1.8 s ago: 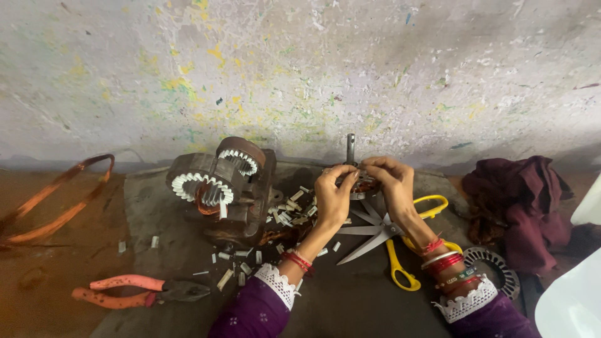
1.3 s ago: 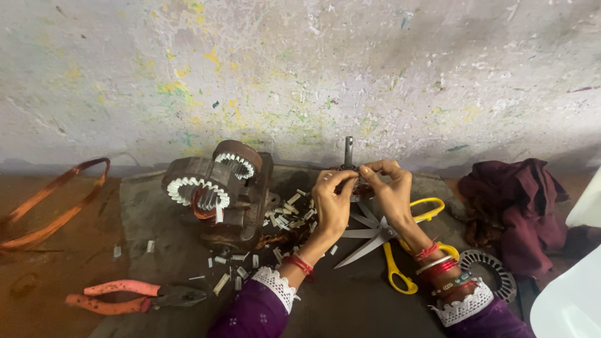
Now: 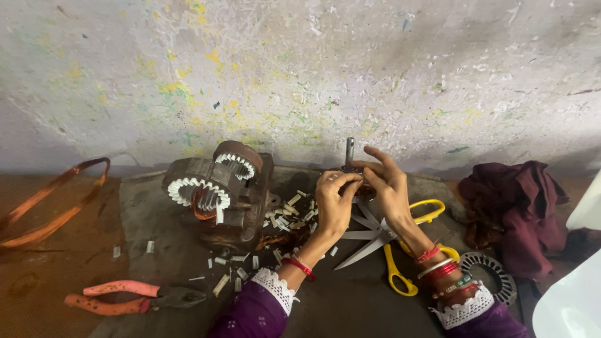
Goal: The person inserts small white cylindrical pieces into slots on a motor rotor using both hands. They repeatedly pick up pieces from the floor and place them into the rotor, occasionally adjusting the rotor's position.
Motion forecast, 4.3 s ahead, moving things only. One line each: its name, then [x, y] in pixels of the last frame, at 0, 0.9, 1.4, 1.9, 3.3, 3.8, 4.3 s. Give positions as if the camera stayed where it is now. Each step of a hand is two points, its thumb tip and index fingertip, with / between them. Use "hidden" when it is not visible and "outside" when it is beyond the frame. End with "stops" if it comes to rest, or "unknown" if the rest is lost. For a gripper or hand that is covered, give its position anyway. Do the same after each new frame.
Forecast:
right hand: [368, 171]/[368, 149] [365, 172]/[376, 154] [368, 169]/[375, 142] [389, 158]/[402, 132] [366, 172]/[374, 161] [381, 163]/[391, 138] [368, 172]/[376, 151]

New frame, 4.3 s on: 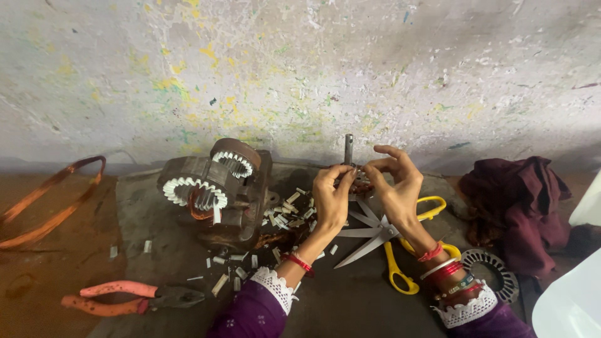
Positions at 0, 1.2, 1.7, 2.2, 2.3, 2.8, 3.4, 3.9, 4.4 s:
right hand: [367, 169]/[376, 147] [373, 163]/[380, 155] [366, 170]/[374, 160] [371, 164]/[379, 156] [369, 165]/[379, 157] [370, 163]/[382, 155] [371, 168]/[377, 146] [370, 169]/[376, 152] [368, 170]/[373, 156]

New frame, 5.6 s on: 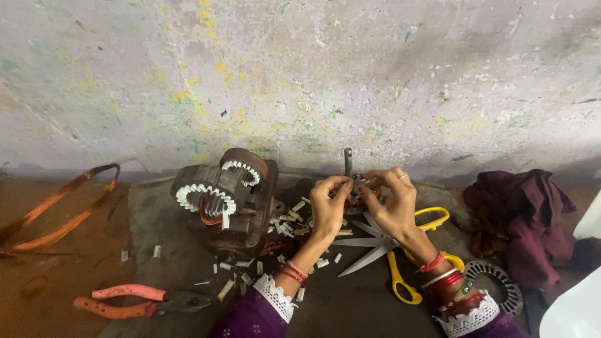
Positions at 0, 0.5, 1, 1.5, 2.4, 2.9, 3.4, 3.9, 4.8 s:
right hand: [367, 189]/[368, 176] [373, 180]/[378, 165] [372, 186]/[365, 179] [369, 186]/[373, 169] [368, 185]/[376, 166] [374, 191]/[365, 182] [370, 182]/[379, 162] [374, 195]/[360, 179] [379, 185]/[371, 178]

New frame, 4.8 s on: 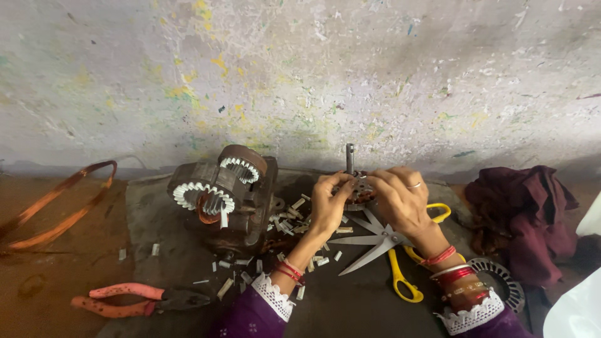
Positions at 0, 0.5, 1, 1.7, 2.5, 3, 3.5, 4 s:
left hand: [355, 182]/[354, 181] [354, 186]/[354, 182] [356, 183]/[354, 180] [358, 192]/[356, 175] [347, 180]/[346, 175] [372, 207]/[361, 192] [346, 205]/[343, 191] [364, 197]/[347, 193]
right hand: [379, 182]/[371, 175] [365, 184]/[373, 167] [371, 184]/[370, 179] [382, 173]/[388, 159] [393, 166]/[398, 146] [386, 176]/[386, 155] [382, 180]/[386, 160] [384, 173]/[383, 158]

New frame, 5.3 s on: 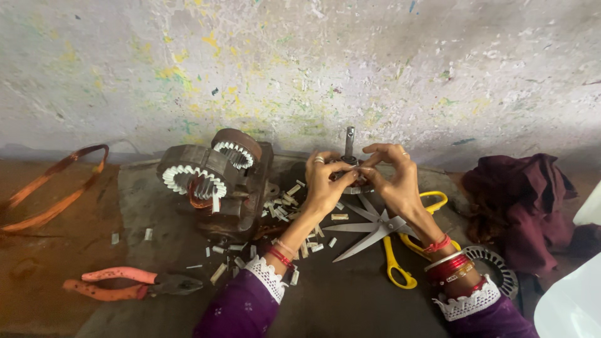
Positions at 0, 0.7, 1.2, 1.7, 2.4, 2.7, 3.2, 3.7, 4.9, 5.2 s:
left hand: [357, 175]/[352, 169] [355, 166]/[352, 163] [352, 168]/[351, 166] [359, 176]/[355, 169] [365, 174]/[358, 170] [337, 158]/[333, 157] [323, 152]/[319, 151] [375, 190]/[373, 185] [347, 159]/[340, 146] [344, 152]/[342, 147]
right hand: [365, 171]/[367, 151] [378, 163]/[380, 150] [364, 175]/[363, 164] [364, 176]/[366, 160] [360, 166]/[364, 153] [374, 161]/[375, 147] [371, 166]/[375, 149] [385, 150]/[384, 140] [364, 168]/[372, 152] [376, 161]/[376, 148]

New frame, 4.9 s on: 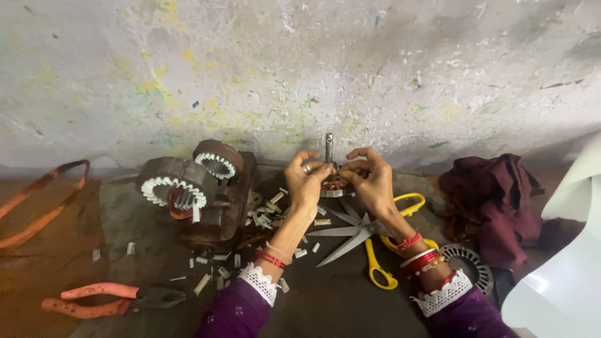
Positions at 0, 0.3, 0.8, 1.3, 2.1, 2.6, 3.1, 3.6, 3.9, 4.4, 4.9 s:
left hand: [328, 167]/[320, 155] [324, 161]/[323, 156] [326, 163]/[331, 158] [338, 178]/[336, 164] [335, 175]/[326, 160] [321, 161]/[324, 151] [327, 172]/[329, 153] [336, 177]/[331, 161] [335, 175]/[331, 160] [333, 174]/[327, 164] [335, 174]/[327, 164]
right hand: [345, 175]/[352, 159] [355, 168]/[355, 156] [336, 184]/[333, 167] [345, 179]/[345, 156] [347, 172]/[351, 164] [338, 178]/[342, 163] [340, 178]/[339, 161] [345, 179]/[347, 157] [346, 179]/[348, 154] [347, 176]/[354, 156] [341, 174]/[347, 158]

